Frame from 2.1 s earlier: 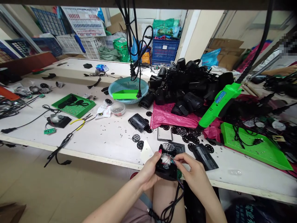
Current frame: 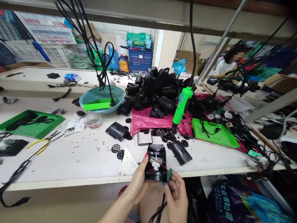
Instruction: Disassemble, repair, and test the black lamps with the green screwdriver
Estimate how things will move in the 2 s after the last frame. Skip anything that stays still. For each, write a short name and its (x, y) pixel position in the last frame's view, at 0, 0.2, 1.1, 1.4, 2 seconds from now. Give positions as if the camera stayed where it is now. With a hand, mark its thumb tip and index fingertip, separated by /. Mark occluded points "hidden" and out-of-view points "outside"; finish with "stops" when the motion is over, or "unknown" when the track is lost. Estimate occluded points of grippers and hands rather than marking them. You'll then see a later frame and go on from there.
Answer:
left hand: (148, 154)/(157, 156) (159, 177)/(155, 151) (148, 167)/(147, 149) (152, 171)/(151, 151) (153, 177)/(153, 152)
right hand: (168, 183)/(173, 172) (172, 182)/(174, 172) (172, 186)/(170, 183) (168, 190)/(164, 186) (162, 186)/(156, 187)

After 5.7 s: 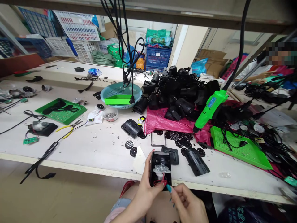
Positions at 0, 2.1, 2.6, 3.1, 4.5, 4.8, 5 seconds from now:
black lamp body with power cord: (161, 170) (148, 167) (161, 169) (164, 173) (164, 175) stops
left hand: (164, 181)/(152, 152) (153, 180)/(145, 149) (164, 180)/(151, 151) (170, 183)/(154, 152) (171, 189)/(164, 163) (172, 191)/(159, 157) (174, 195)/(159, 158)
right hand: (173, 189)/(174, 200) (169, 118)/(158, 109) unknown

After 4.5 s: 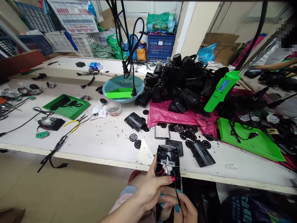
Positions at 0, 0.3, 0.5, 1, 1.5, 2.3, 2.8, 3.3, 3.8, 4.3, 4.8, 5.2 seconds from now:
black lamp body with power cord: (168, 166) (169, 166) (170, 166) (172, 171) (169, 169) (167, 169) (170, 173) (168, 170) (166, 168) (162, 159) (162, 164) (162, 162)
left hand: (175, 179)/(167, 155) (176, 180)/(162, 148) (178, 184)/(163, 149) (176, 191)/(171, 156) (173, 189)/(168, 154) (170, 181)/(166, 153) (170, 188)/(170, 156) (171, 184)/(167, 155) (170, 181)/(164, 154) (168, 168)/(161, 147) (167, 174)/(161, 153) (167, 172)/(163, 154)

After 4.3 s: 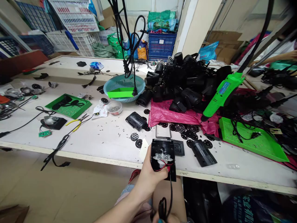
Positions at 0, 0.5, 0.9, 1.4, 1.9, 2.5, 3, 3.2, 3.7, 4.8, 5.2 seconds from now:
black lamp body with power cord: (163, 159) (163, 163) (163, 161) (166, 167) (165, 166) (168, 166) (169, 168) (170, 168) (167, 167) (164, 161) (164, 163)
black curved lamp cover: (204, 153) (204, 153) (204, 153) (204, 153) (204, 153) (204, 153) (204, 153) (204, 153) (204, 153) (202, 172) (172, 167)
left hand: (169, 167)/(162, 147) (169, 174)/(162, 152) (169, 172)/(164, 153) (161, 172)/(166, 152) (169, 173)/(167, 154) (163, 179)/(165, 148) (163, 194)/(165, 149) (165, 195)/(165, 150) (163, 189)/(164, 149) (160, 168)/(158, 144) (152, 157)/(158, 147)

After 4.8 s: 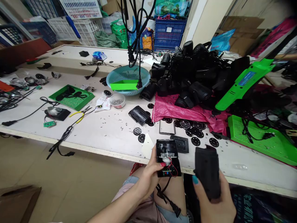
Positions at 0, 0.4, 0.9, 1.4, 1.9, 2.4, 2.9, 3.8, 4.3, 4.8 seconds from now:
black lamp body with power cord: (168, 158) (167, 160) (171, 161) (169, 163) (168, 162) (160, 150) (157, 148) (156, 149) (157, 152) (158, 163)
black curved lamp cover: (207, 172) (176, 165) (174, 168) (170, 169) (169, 166) (162, 149) (159, 147) (158, 148) (159, 151) (161, 165)
left hand: (164, 165)/(162, 141) (155, 153)/(162, 143) (159, 161)/(161, 145) (181, 177)/(167, 150) (180, 168)/(167, 148) (165, 145)/(161, 143) (156, 141)/(157, 142) (158, 143)/(157, 142) (160, 148)/(160, 146) (165, 170)/(159, 151)
right hand: (195, 175)/(212, 167) (166, 171)/(188, 158) (165, 173)/(186, 158) (164, 174)/(183, 158) (162, 176)/(180, 157) (168, 177)/(178, 160) (161, 172)/(159, 170) (173, 170)/(171, 171) (170, 175)/(167, 174) (165, 175)/(167, 155)

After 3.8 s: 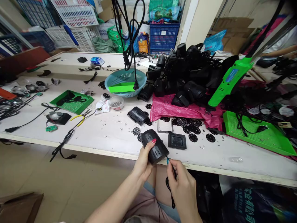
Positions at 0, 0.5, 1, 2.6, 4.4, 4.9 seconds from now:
black lamp body with power cord: (155, 146) (155, 149) (156, 159) (159, 159) (168, 169) (165, 163)
black curved lamp cover: (156, 145) (157, 148) (158, 159) (159, 160) (169, 167) (165, 163)
green electric screwdriver: hidden hidden hidden hidden (226, 189) (220, 206)
left hand: (155, 140)/(155, 140) (157, 145)/(158, 143) (162, 164)/(157, 147) (157, 151)/(159, 149) (176, 166)/(170, 157) (173, 154)/(167, 147)
right hand: (170, 165)/(168, 165) (168, 170)/(165, 168) (163, 169)/(165, 151) unknown

